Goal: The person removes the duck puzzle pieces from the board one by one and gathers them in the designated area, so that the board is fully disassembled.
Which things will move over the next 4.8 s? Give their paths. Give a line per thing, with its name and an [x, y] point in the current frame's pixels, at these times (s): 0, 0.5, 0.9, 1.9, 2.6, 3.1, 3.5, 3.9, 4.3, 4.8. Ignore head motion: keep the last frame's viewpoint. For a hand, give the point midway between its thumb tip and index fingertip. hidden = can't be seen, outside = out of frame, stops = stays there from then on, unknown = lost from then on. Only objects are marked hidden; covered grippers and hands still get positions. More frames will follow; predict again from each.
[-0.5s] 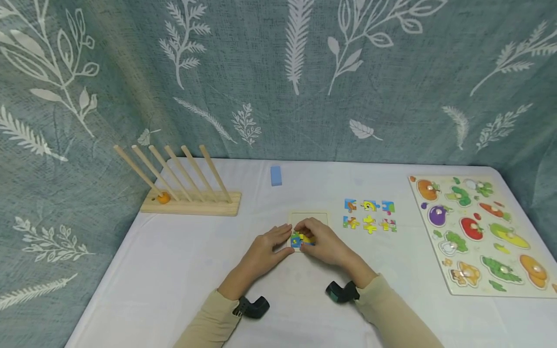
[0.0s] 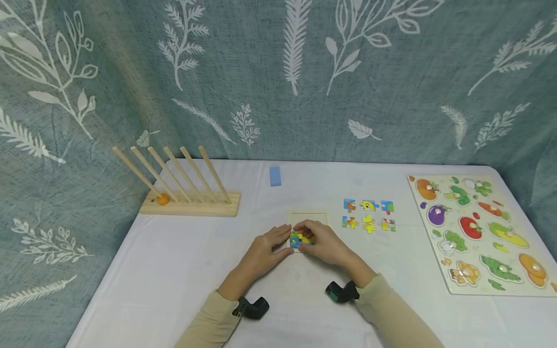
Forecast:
blue-green corner jigsaw piece: [297, 240] [308, 235] [335, 237] [348, 240] stops
right hand: [284, 235] [297, 229] [323, 233] [336, 234] [318, 236] [296, 236] [294, 240] [294, 240] [294, 239] [299, 234]

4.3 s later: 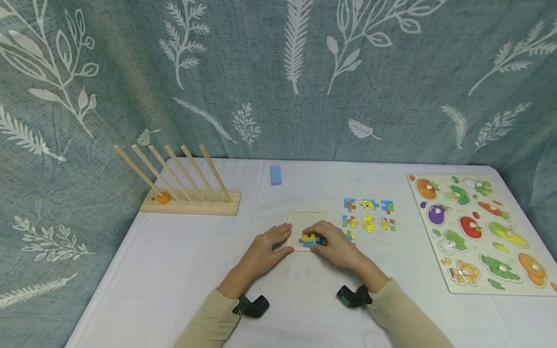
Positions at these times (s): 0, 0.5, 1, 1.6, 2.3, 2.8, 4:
yellow-blue edge jigsaw piece: [309, 240] [313, 235] [351, 232] [371, 242] stops
right hand: [295, 238] [299, 233] [335, 231] [354, 240] [356, 236] [338, 236] [309, 237]

